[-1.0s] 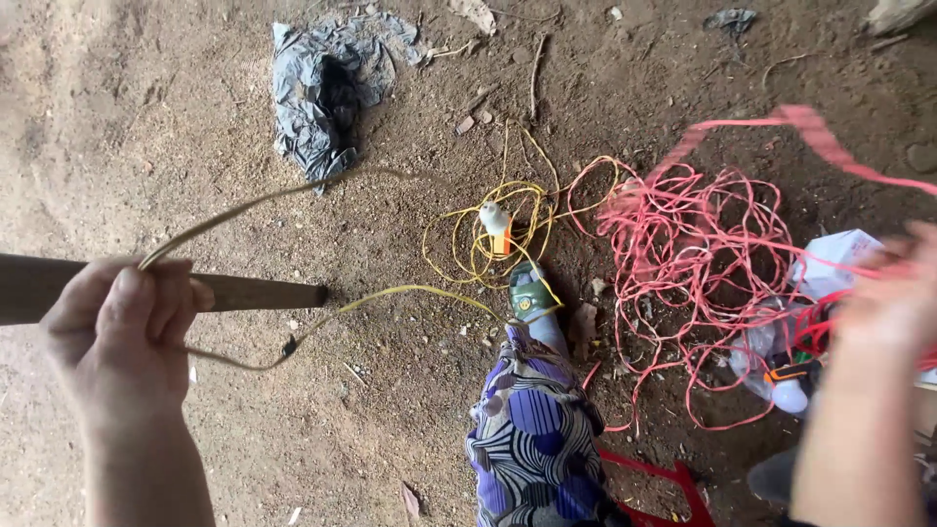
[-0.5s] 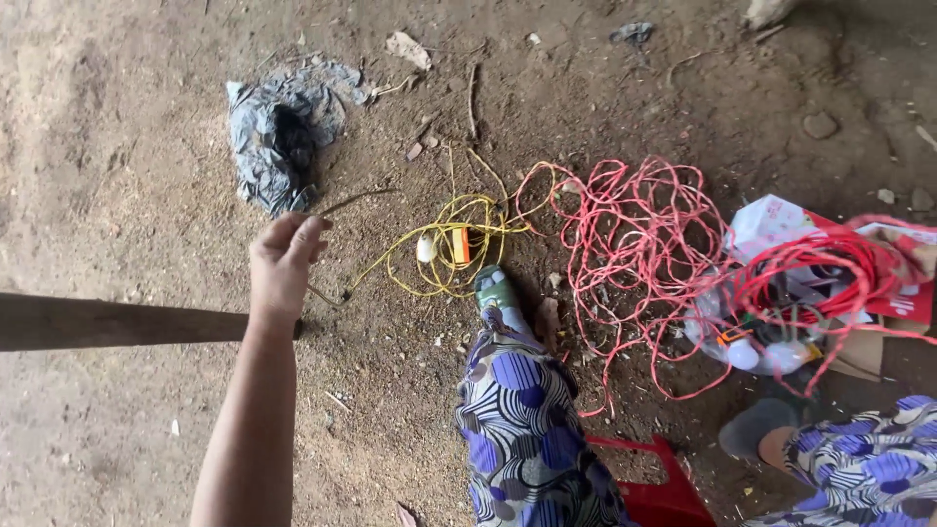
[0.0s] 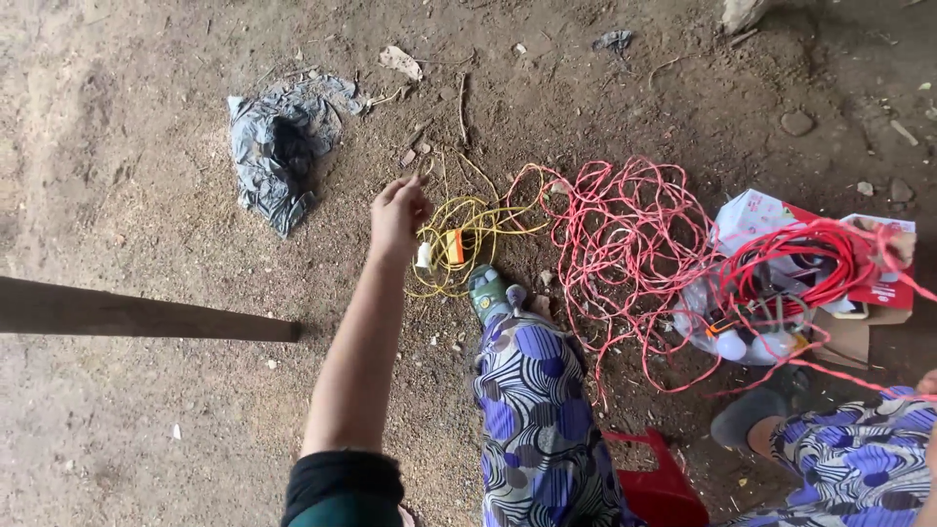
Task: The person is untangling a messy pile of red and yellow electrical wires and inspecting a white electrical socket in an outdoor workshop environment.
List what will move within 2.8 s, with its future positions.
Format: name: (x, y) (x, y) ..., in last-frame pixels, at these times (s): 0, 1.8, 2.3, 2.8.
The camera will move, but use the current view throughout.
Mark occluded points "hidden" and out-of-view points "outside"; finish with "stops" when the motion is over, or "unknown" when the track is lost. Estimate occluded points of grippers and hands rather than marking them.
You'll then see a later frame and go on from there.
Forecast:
yellow electrical wire: (457, 234) (491, 233) stops
tangled pinkish-red electrical wire: hidden (667, 297) (666, 290) (717, 297)

